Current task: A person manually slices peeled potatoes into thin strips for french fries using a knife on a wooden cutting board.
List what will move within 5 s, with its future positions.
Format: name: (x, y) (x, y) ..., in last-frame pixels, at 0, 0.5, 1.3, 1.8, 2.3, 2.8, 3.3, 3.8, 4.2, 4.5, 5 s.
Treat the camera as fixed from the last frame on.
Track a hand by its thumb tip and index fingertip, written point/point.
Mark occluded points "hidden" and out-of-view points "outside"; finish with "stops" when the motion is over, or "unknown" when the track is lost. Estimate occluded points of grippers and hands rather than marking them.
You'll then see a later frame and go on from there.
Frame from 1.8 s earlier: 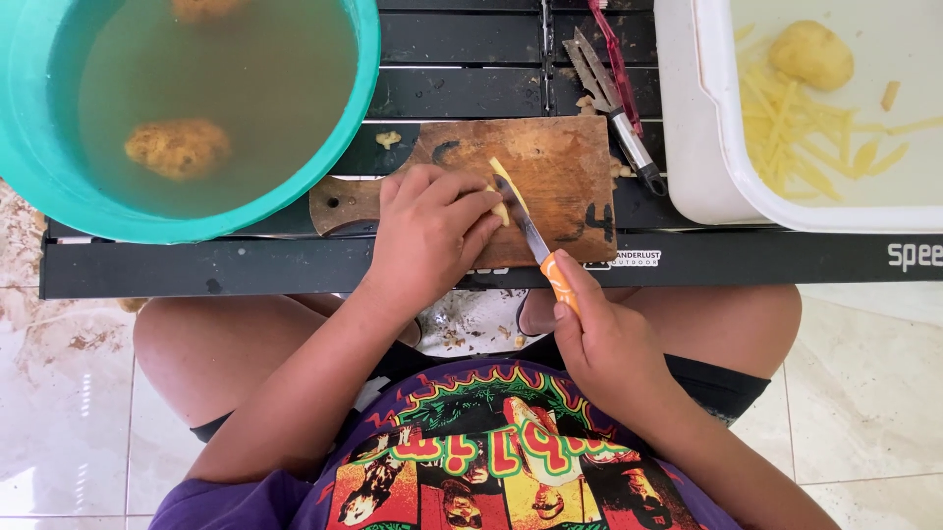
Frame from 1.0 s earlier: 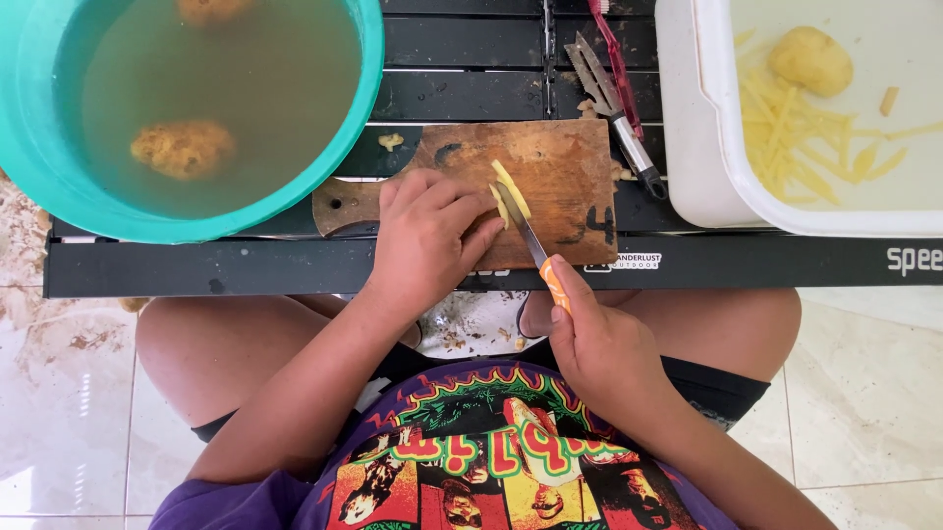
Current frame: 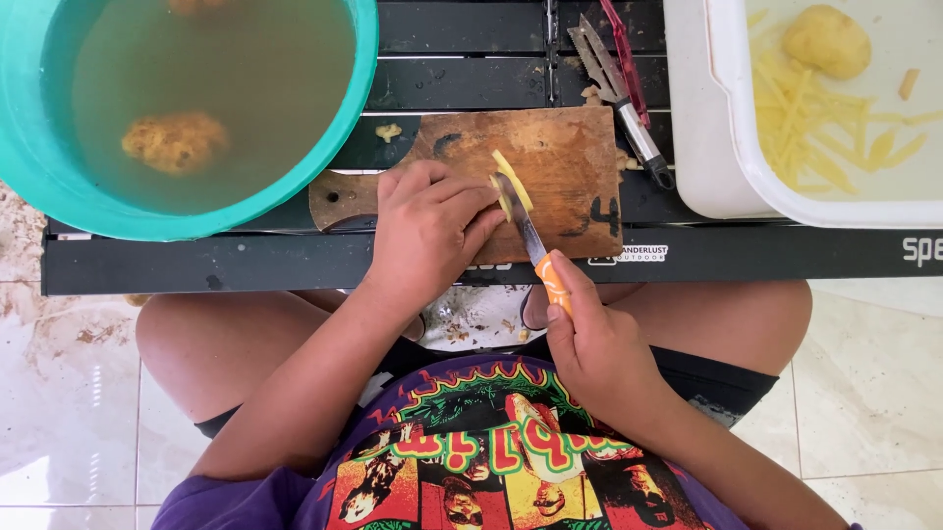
orange-handled knife: (536, 250) (520, 225) (554, 220) (559, 235) (539, 247) (534, 248) (533, 246) (525, 241) (522, 240) (522, 241) (528, 256)
left hand: (502, 204)/(498, 195) (499, 201)/(497, 196) (500, 210)/(499, 198) (502, 217)/(497, 196) (499, 208)/(492, 193) (496, 209)/(490, 201) (485, 213)/(487, 197) stops
right hand: (558, 312)/(554, 255) (535, 284)/(535, 226) (571, 283)/(569, 220) (578, 297)/(578, 235) (563, 309)/(560, 246) (551, 310)/(551, 251) (552, 311)/(556, 248) (541, 308)/(547, 242) (530, 307)/(538, 239) (532, 307)/(538, 241) (545, 336)/(550, 261)

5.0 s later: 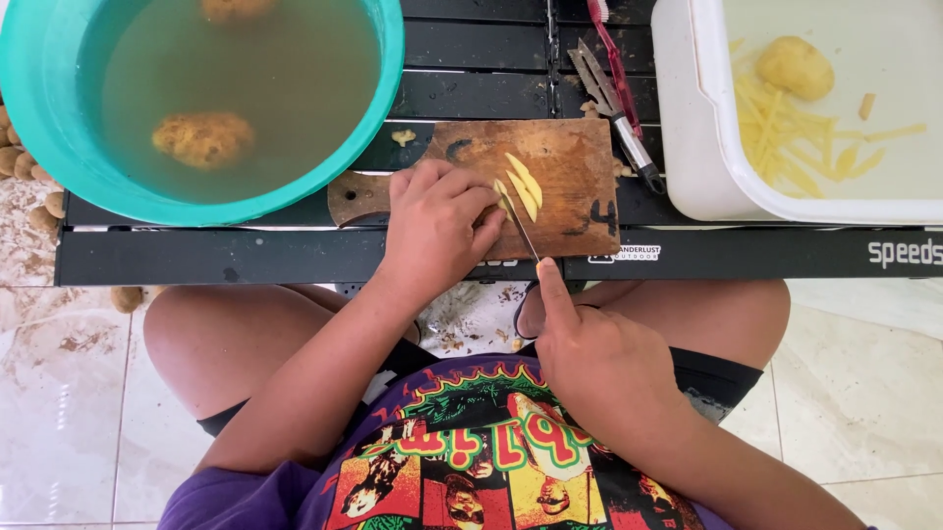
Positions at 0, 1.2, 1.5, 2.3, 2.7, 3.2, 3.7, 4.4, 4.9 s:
orange-handled knife: (535, 255) (574, 246) (558, 256) (562, 228) (564, 227) (561, 229) (561, 226) (572, 227) (562, 234)
left hand: (492, 211)/(491, 203) (521, 228)/(517, 203) (518, 223)/(517, 199) (524, 240)/(524, 188) (524, 241)/(524, 188) (521, 244)/(533, 170) (518, 244)/(532, 170) (530, 239)/(521, 188) (521, 248)/(530, 176)
right hand: (551, 331)/(556, 259) (597, 302)/(593, 245) (585, 309)/(576, 256) (584, 281)/(578, 226) (587, 279)/(581, 223) (582, 280)/(574, 223) (584, 276)/(574, 221) (598, 274)/(582, 225) (599, 283)/(575, 243)

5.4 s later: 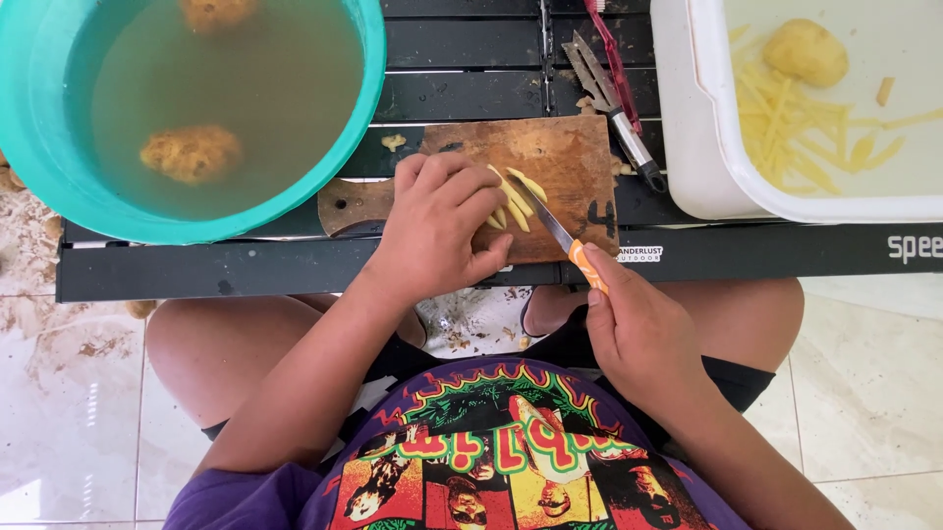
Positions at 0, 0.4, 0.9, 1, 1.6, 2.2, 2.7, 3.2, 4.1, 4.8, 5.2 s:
orange-handled knife: (566, 240) (566, 242) (560, 245) (556, 247) (548, 243) (538, 237) (582, 216) (557, 241) (549, 246) (553, 243) (561, 242)
left hand: (515, 230)/(505, 203) (512, 229)/(499, 206) (512, 228)/(503, 204) (512, 228)/(502, 204) (511, 228)/(502, 204) (506, 229)/(500, 201) (498, 228)/(474, 227) (498, 234)/(488, 218) (488, 228)/(506, 187) (499, 236)/(516, 215) (502, 237)/(498, 168)
right hand: (598, 295)/(587, 246) (595, 296)/(585, 249) (585, 296)/(576, 248) (579, 295)/(569, 247) (573, 291)/(557, 242) (561, 281)/(558, 229) (611, 259)/(604, 223) (594, 270)/(579, 245) (592, 274)/(575, 252) (597, 269)/(575, 254) (608, 270)/(588, 248)

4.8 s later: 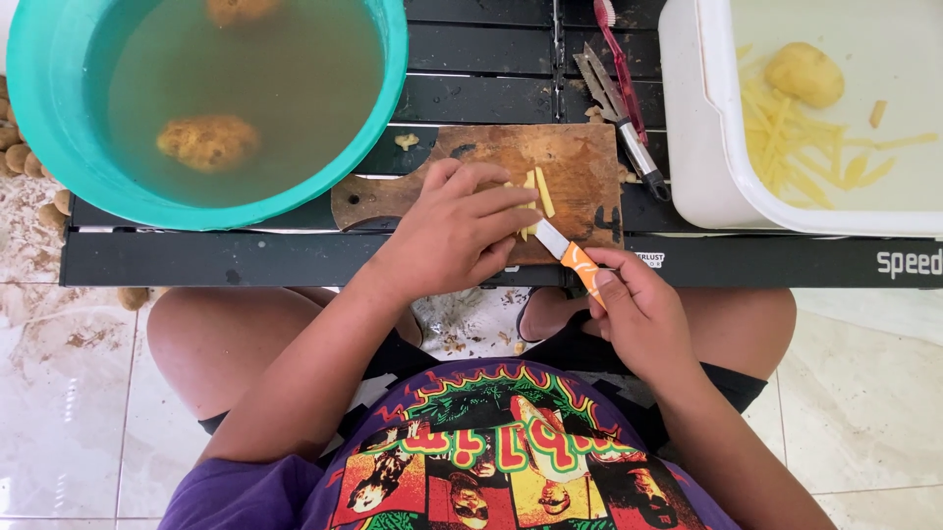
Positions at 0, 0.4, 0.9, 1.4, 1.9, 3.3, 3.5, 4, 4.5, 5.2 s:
orange-handled knife: (561, 247) (570, 247) (856, 164) (842, 189) (583, 217) (598, 244) (592, 245) (592, 245) (595, 244) (605, 241)
bunch of sliced potato strips: (530, 199) (528, 200) (817, 83) hidden hidden hidden hidden hidden hidden hidden
single potato strip: hidden hidden (547, 211) (560, 178) (835, 84) hidden hidden hidden hidden hidden
handful of potato strips: (787, 146) (787, 146) (787, 146) (787, 146) (787, 146) (883, 92) (896, 87) (830, 171) (792, 207) outside
left hand: (512, 238)/(529, 218) (515, 239)/(515, 172) (537, 201)/(551, 184) (535, 168)/(548, 149) (804, 46)/(800, 49) (794, 130)/(785, 130) (779, 127)/(760, 135) (725, 194)/(767, 168) (682, 210)/(690, 226) (848, 61)/(871, 60)
right hand: (605, 274)/(582, 259) (616, 275)/(596, 253) (869, 238)/(895, 196) (864, 264)/(890, 232) (620, 260)/(620, 227) (640, 287)/(636, 257) (634, 287)/(631, 258) (635, 288)/(632, 258) (640, 288)/(631, 260) (650, 283)/(642, 255)

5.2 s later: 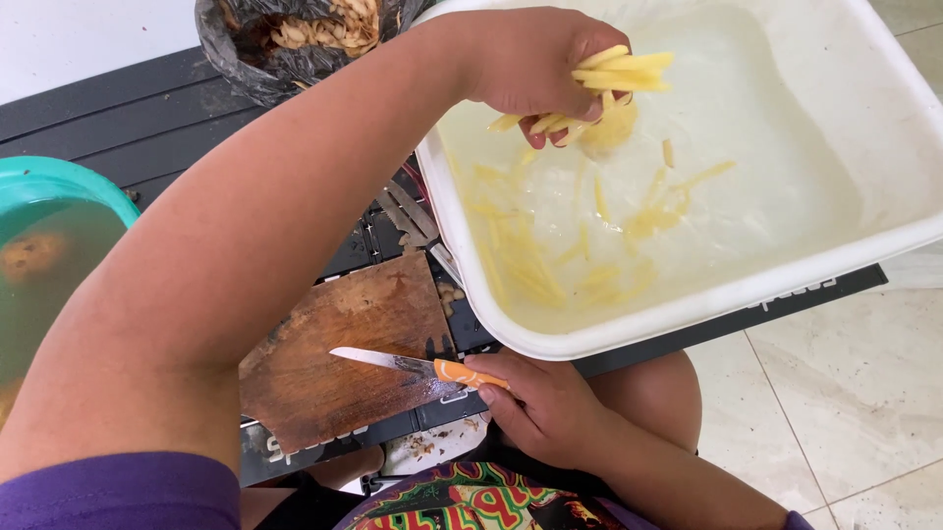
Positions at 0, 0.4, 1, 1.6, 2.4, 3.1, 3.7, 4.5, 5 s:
whole peeled potato: (607, 127) (607, 127) (607, 127) (607, 127) (607, 127) (607, 127) (607, 127) (607, 127) (607, 102)
handful of potato strips: (600, 88) (571, 120) (550, 126) (524, 214) stops
left hand: (580, 116)/(600, 108) (538, 136)/(561, 138) (498, 109)/(547, 125) (519, 116)/(528, 118) (483, 117)/(537, 115) (487, 168)/(496, 164) (513, 145)/(515, 137) (547, 134)/(532, 135) (586, 122)/(597, 81)

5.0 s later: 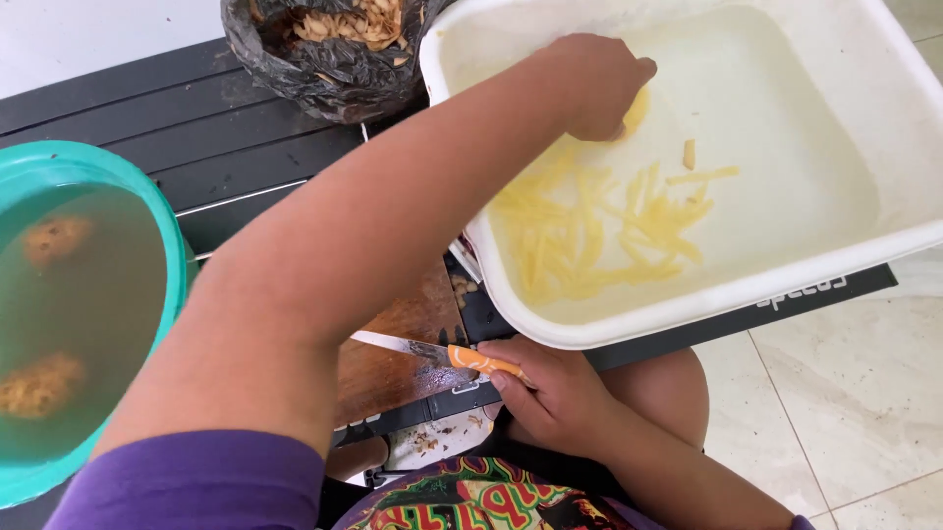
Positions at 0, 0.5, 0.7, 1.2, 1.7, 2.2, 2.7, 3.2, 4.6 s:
orange-handled knife: (441, 353) (449, 350) (449, 351) (460, 338) (462, 334) (484, 331) (504, 308) (451, 313) (405, 353)
whole peeled potato: (629, 107) (646, 137) (663, 95) (621, 89) (614, 93) (433, 116) (287, 265) (347, 343) (344, 328)
left hand: (606, 127)/(619, 86) (602, 162)/(645, 111) (628, 148)/(675, 82) (650, 53)/(660, 60) (605, 124)/(646, 62) (436, 88)/(457, 15) (295, 277)/(299, 180) (354, 354)/(355, 284) (380, 348)/(335, 297)
right hand: (502, 382)/(486, 354) (507, 379)/(492, 354) (506, 380)/(491, 351) (509, 369)/(499, 339) (510, 370)/(499, 333) (519, 381)/(519, 358) (517, 355)/(528, 320) (470, 364)/(477, 324) (433, 407)/(423, 360)

